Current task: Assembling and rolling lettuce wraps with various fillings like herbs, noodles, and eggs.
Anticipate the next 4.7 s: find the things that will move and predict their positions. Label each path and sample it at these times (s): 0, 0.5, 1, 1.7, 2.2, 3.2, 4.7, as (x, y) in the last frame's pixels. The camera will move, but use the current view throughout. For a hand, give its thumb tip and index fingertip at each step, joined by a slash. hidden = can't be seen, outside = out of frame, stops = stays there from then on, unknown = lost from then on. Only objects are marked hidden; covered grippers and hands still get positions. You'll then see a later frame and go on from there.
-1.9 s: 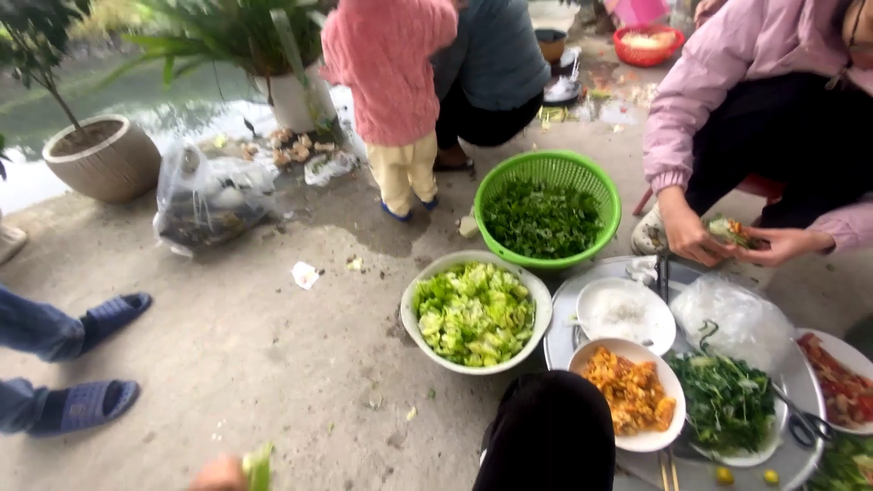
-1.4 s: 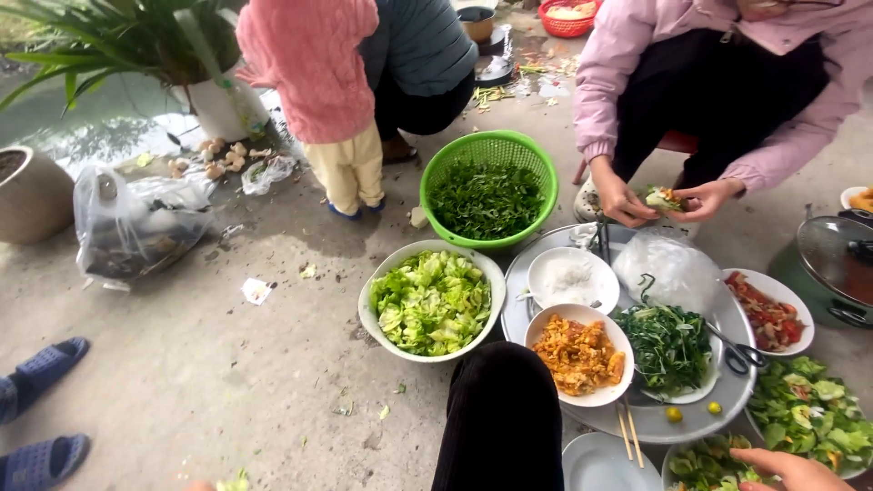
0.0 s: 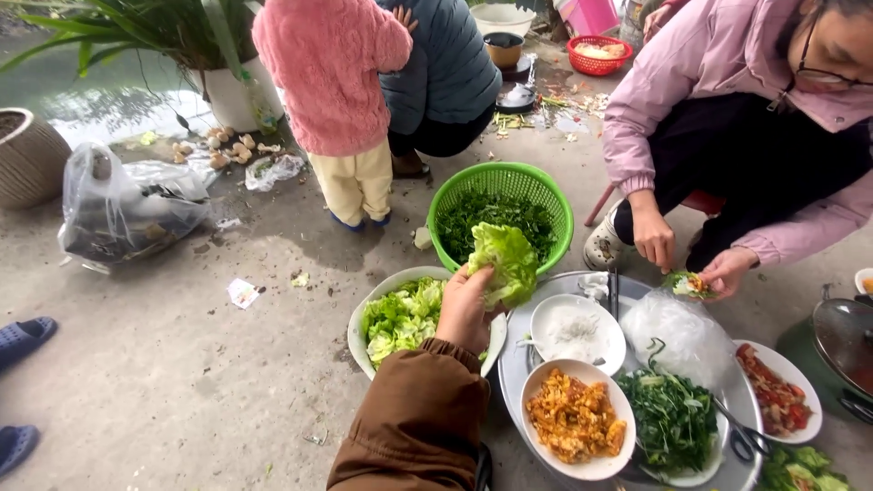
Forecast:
large lettuce leaf: (503, 263) (499, 261) (439, 219) (420, 280) (429, 280) (468, 287) (491, 298)
pair of light wooden chopsticks: hidden (675, 482) (718, 434) (534, 226) (536, 216) (512, 264) (534, 289)
pinch of dark green herbs: hidden hidden hidden hidden (508, 222) (465, 274) (485, 287)
left hand: (492, 262)/(495, 256) (484, 262)/(494, 263) (426, 217)/(432, 217) (408, 278)/(407, 284) (420, 280)/(420, 282) (470, 289)/(465, 291) (489, 293)/(470, 304)

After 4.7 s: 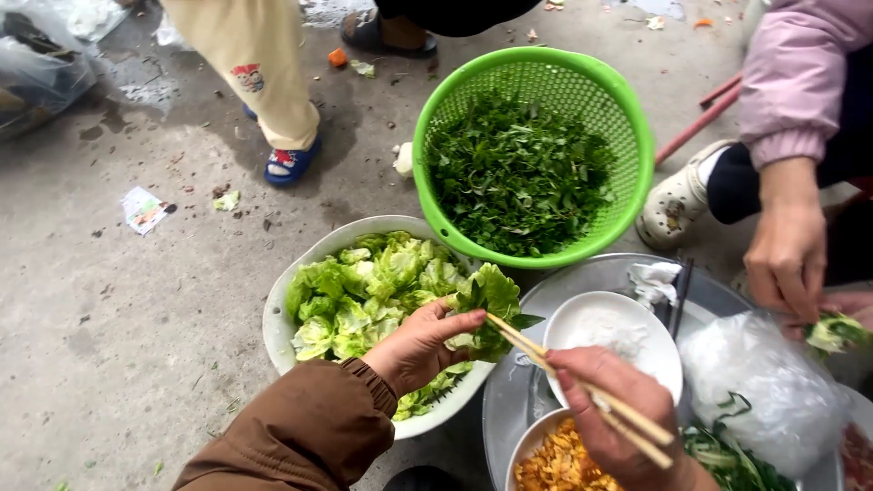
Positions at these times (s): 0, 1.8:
large lettuce leaf: (486, 311) outside
pair of light wooden chopsticks: (578, 390) outside
pinch of dark green herbs: (477, 307) outside
left hand: (483, 318)/(452, 301) outside
right hand: (562, 381)/(548, 355) outside

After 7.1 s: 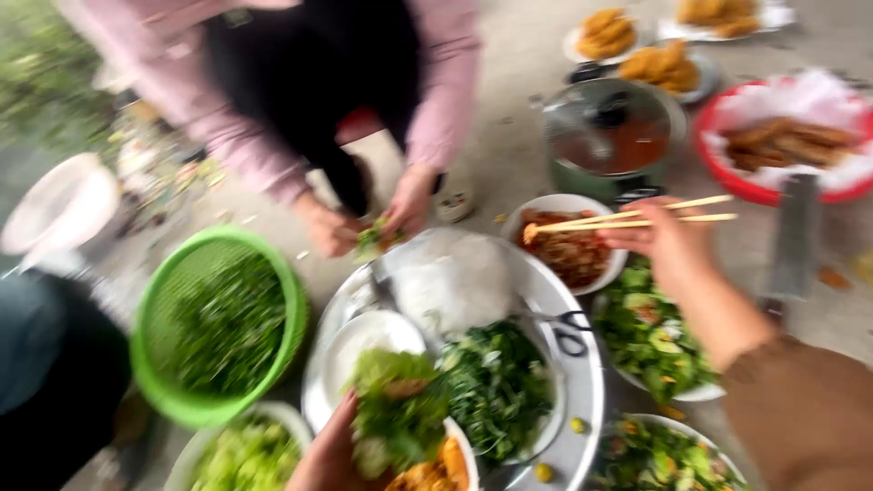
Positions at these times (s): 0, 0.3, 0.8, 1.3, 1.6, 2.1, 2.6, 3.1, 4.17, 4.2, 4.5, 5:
large lettuce leaf: (397, 408) (337, 411) outside outside outside outside outside outside outside outside outside outside
pair of light wooden chopsticks: (630, 217) (479, 296) outside outside (458, 461) outside outside outside (420, 364) (422, 362) (422, 351) (309, 381)
pinch of dark green herbs: (408, 420) (345, 420) outside outside outside outside outside outside outside outside outside outside
brown strip of meat: (404, 389) (339, 389) outside outside outside outside hidden hidden outside outside outside hidden
small orange shrimp: (531, 233) (339, 338) outside outside outside outside hidden hidden hidden hidden hidden hidden
portion of fried egg: hidden hidden hidden hidden (410, 457) outside outside outside outside outside outside outside
left hand: (357, 390)/(419, 383) (273, 409)/(342, 386) outside/(221, 483) outside outside outside outside outside outside outside outside outside/(172, 489)
right hand: (637, 207)/(634, 208) (506, 262)/(481, 281) outside (459, 464)/(451, 462) (463, 435)/(456, 435) (442, 480)/(439, 470) outside outside (425, 345)/(424, 348) (427, 344)/(426, 346) (435, 330)/(429, 335) (342, 336)/(322, 349)

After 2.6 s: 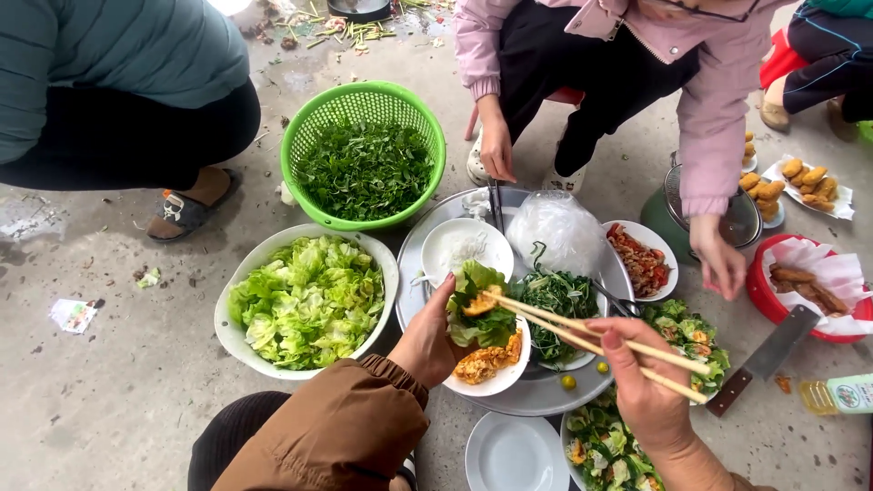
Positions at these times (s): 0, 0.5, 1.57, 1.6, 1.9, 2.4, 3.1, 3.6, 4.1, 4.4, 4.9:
large lettuce leaf: (477, 306) (488, 304) (400, 226) (400, 227) (406, 232) (424, 251) (437, 251) (446, 256) (475, 260) (526, 282) (651, 364)
pair of light wooden chopsticks: (597, 344) (618, 358) (521, 275) (523, 274) (550, 262) (604, 212) (580, 267) (567, 417) (548, 426) (540, 412) (540, 412)
pinch of dark green herbs: (476, 314) (482, 314) (417, 235) (418, 236) (424, 242) (437, 261) (446, 265) (462, 268) (490, 273) (542, 295) hidden
portion of fried egg: (482, 301) (493, 308) (398, 237) (399, 236) (406, 241) (424, 258) (434, 265) (440, 271) (465, 276) (514, 295) (640, 374)
pinch of white noodles: hidden hidden (455, 242) (456, 242) (455, 222) (431, 216) (298, 182) (437, 238) (492, 235) (579, 254) outside
left hand: (453, 276)/(480, 288) (466, 277)/(494, 292) (354, 203)/(395, 209) (355, 203)/(396, 209) (365, 211)/(393, 213) (392, 227)/(420, 231) (399, 230)/(434, 228) (408, 232)/(439, 231) (438, 235)/(468, 236) (493, 253)/(518, 256) (623, 324)/(658, 343)
right hand: (608, 337)/(588, 328) (623, 352)/(603, 339) (529, 265)/(524, 267) (531, 265)/(526, 267) (563, 254)/(555, 256) (629, 201)/(610, 201) (604, 257)/(584, 253) (554, 412)/(548, 413) (555, 406)/(531, 393) (575, 387)/(576, 371) (677, 401)/(657, 394)

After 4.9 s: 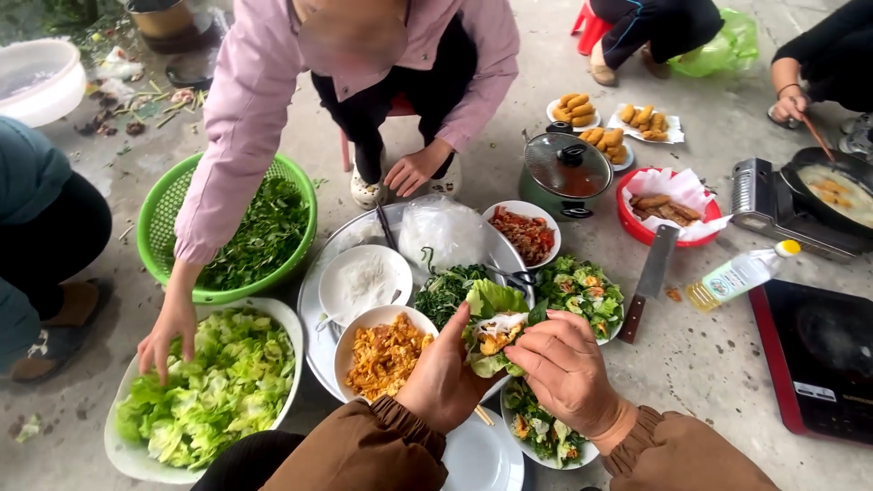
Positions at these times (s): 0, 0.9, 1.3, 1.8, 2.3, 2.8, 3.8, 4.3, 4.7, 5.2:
large lettuce leaf: (499, 327) (507, 328) (506, 334) (484, 319) (411, 269) (390, 261) stops
blanched spring onion: hidden hidden hidden hidden hidden hidden hidden (473, 315) (470, 292) (483, 183)
left hand: (468, 301)/(506, 307) (496, 337)/(500, 318) (519, 358)/(512, 321) (496, 333)/(491, 312) (405, 282)/(392, 268) (387, 271)/(374, 259) (392, 269)/(382, 257) stops
right hand: (525, 352)/(508, 352) (532, 340)/(511, 332) (518, 337)/(514, 328) (488, 320)/(487, 307) (492, 263)/(494, 258) (472, 293)/(470, 287) (474, 350)/(473, 347) (475, 314)/(483, 313) (475, 272)/(484, 276) (518, 148)/(519, 152)

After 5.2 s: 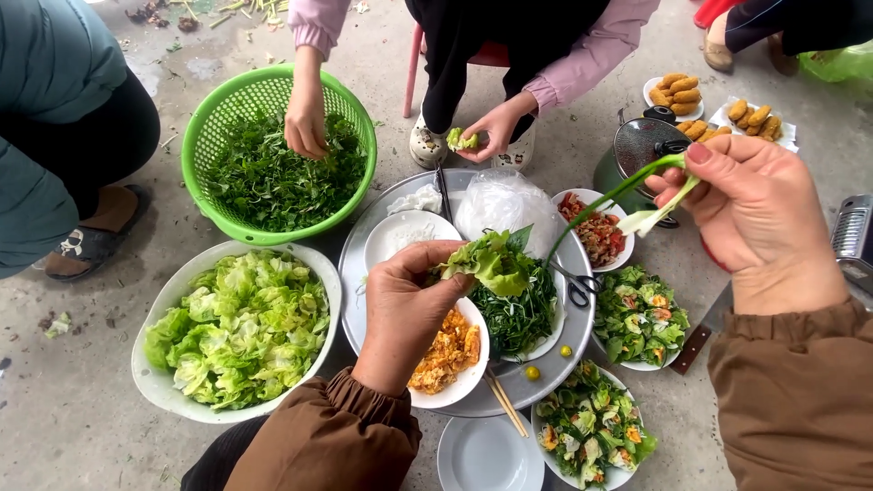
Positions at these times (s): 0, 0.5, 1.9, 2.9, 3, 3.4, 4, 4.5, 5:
large lettuce leaf: (491, 265) (491, 264) (499, 271) (500, 272) (503, 275) (521, 292) (552, 332) (576, 334) (568, 334)
blanched spring onion: (621, 187) (538, 297) hidden hidden hidden hidden hidden hidden hidden
blanched spring onion: hidden hidden (552, 274) (534, 306) (547, 297) (582, 262) (609, 244) (611, 270) (609, 277)
left hand: (477, 272)/(472, 251) (479, 270)/(470, 248) (485, 281)/(474, 257) (484, 285)/(475, 258) (486, 286)/(477, 260) (505, 303)/(500, 269) (540, 341)/(539, 311) (562, 343)/(565, 312) (556, 343)/(559, 318)
right hand: (689, 152)/(688, 158) (540, 302)/(538, 299) (561, 264)/(572, 253) (541, 311)/(542, 305) (550, 305)/(553, 296) (592, 253)/(602, 236) (631, 205)/(646, 181) (642, 235)/(657, 208) (640, 236)/(647, 210)

